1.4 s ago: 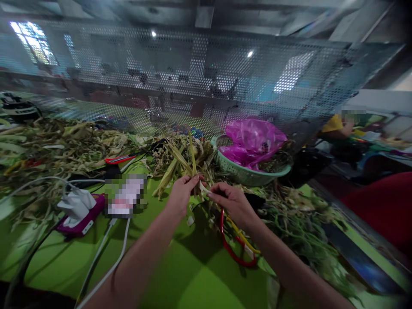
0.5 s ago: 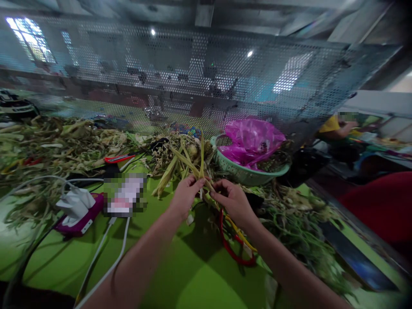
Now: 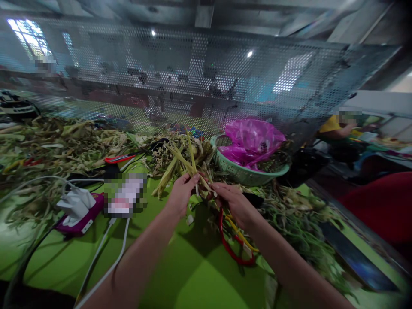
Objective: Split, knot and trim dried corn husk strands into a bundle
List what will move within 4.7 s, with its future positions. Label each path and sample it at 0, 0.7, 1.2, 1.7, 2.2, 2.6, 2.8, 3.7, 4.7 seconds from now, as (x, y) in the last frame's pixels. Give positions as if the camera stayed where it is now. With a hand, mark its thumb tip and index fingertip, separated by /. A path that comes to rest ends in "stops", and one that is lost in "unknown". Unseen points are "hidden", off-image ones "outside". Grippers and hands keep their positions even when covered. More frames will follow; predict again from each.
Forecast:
bundle of dried corn husk strands: (196, 174) (205, 176) (201, 174) (206, 174) (198, 174) (202, 175) (203, 173) (200, 173) (220, 183)
left hand: (202, 175)/(203, 175) (209, 180)/(211, 176) (205, 178)/(208, 175) (212, 182)/(215, 179) (205, 180)/(208, 178) (210, 181)/(213, 178) (206, 177)/(212, 176) (204, 175)/(211, 178) (219, 190)/(222, 190)
right hand: (212, 186)/(209, 193) (209, 189)/(218, 195) (208, 191)/(212, 197) (210, 191)/(214, 197) (207, 193)/(211, 200) (204, 193)/(207, 199) (203, 196)/(205, 200) (205, 198)/(200, 199) (219, 183)/(217, 183)

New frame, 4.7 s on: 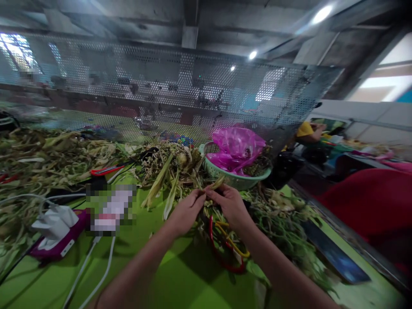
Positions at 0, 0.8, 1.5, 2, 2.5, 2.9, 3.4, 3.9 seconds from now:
bundle of dried corn husk strands: (207, 190) (169, 181) (164, 181) (165, 181) (187, 189) (195, 196) (197, 196) (177, 187)
thin black string: hidden hidden hidden (195, 201) (202, 198) (209, 198) (213, 195) (210, 194)
red-handled scissors: (221, 249) (221, 249) (209, 249) (186, 234) stops
yellow-handled scissors: (230, 238) (230, 238) (214, 237) (200, 229) stops
left hand: (207, 197)/(210, 197) (169, 171)/(171, 173) (165, 171)/(166, 173) (166, 172)/(168, 174) (190, 186)/(189, 190) (199, 195)/(198, 198) (200, 196)/(199, 200) (183, 182)/(183, 184)
right hand: (205, 190)/(205, 190) (188, 225)/(182, 226) (215, 240)/(210, 230) (201, 205)/(198, 203) (212, 196)/(211, 197) (215, 196)/(214, 196) (220, 196)/(218, 194) (232, 192)/(228, 192)

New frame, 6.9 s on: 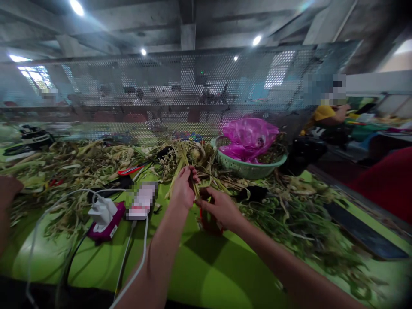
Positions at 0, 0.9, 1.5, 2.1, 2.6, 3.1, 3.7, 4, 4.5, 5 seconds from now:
bundle of dried corn husk strands: (189, 176) (190, 177) (194, 174) (176, 170) (194, 172) (189, 173) (203, 177) (207, 177) (216, 189) (199, 175)
thin black string: hidden hidden (211, 182) (221, 162) (204, 181) (202, 178) (207, 177) (212, 179) (222, 184) (204, 183)
left hand: (191, 168)/(191, 167) (190, 166)/(191, 168) (199, 169)/(201, 173) (178, 159)/(177, 162) (198, 168)/(199, 171) (195, 167)/(197, 170) (208, 176)/(208, 183) (209, 177)/(210, 185) (217, 190)/(219, 197) (203, 174)/(203, 179)
right hand: (199, 200)/(201, 197) (197, 210)/(204, 209) (220, 186)/(219, 184) (267, 159)/(263, 163) (214, 176)/(208, 164) (213, 175)/(212, 177) (211, 175)/(212, 175) (214, 171)/(213, 174) (226, 178)/(226, 179) (209, 185)/(205, 187)

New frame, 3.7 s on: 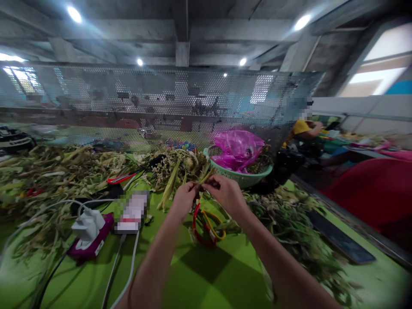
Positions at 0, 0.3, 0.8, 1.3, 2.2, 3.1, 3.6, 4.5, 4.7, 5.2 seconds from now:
bundle of dried corn husk strands: (196, 187) (201, 187) (209, 199) (192, 184) (196, 181) (196, 183) (196, 184) (199, 183) (201, 183) (203, 195)
thin black string: (200, 186) (205, 189) (215, 194) (197, 193) (200, 187) (199, 187) (200, 191) (204, 199) (207, 199) (212, 201)
left hand: (202, 185)/(201, 193) (202, 187)/(203, 195) (210, 200)/(212, 207) (196, 184)/(196, 188) (195, 181)/(197, 184) unknown
right hand: (204, 185)/(205, 185) (207, 181)/(206, 184) (218, 188)/(219, 189) (202, 195)/(198, 197) (203, 187)/(200, 188) (204, 191)/(204, 193) (197, 190)/(201, 201) (202, 188)/(202, 183) (204, 183)/(204, 184) (211, 188)/(210, 188)

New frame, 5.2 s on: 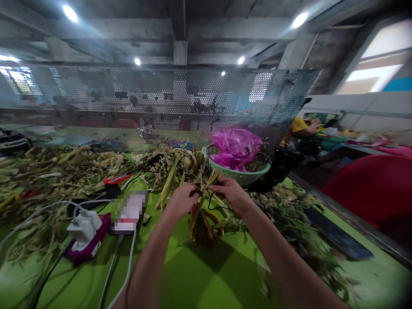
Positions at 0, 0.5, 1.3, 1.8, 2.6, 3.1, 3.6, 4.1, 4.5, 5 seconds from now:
bundle of dried corn husk strands: (201, 194) (199, 200) stops
thin black string: (210, 200) (208, 201) (209, 197) (209, 199) (207, 199) (207, 198) (207, 199) (208, 197) (204, 189) (204, 190)
left hand: (198, 191)/(202, 195) (202, 186)/(200, 191) (204, 191)/(203, 191) (206, 190)/(202, 191) (204, 190)/(197, 188) (198, 193)/(199, 187) (196, 190)/(202, 187) (198, 190)/(202, 186) (196, 186)/(195, 186) (199, 186)/(195, 187)

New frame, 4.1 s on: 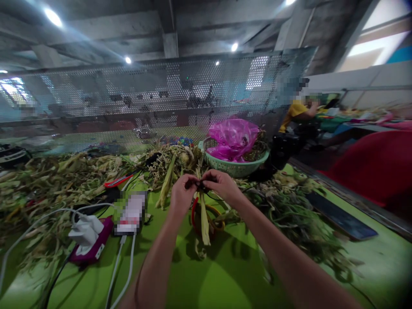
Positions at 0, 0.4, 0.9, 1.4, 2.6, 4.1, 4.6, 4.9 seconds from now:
thin black string: (206, 191) (202, 184) (202, 185) (200, 186) (197, 183) stops
right hand: (202, 184)/(201, 181) (212, 183)/(210, 183) (207, 183)/(206, 183) (205, 183)/(204, 183) (201, 185)/(197, 182) (201, 184)/(201, 185) (200, 186)/(198, 183) (201, 187)/(196, 182)

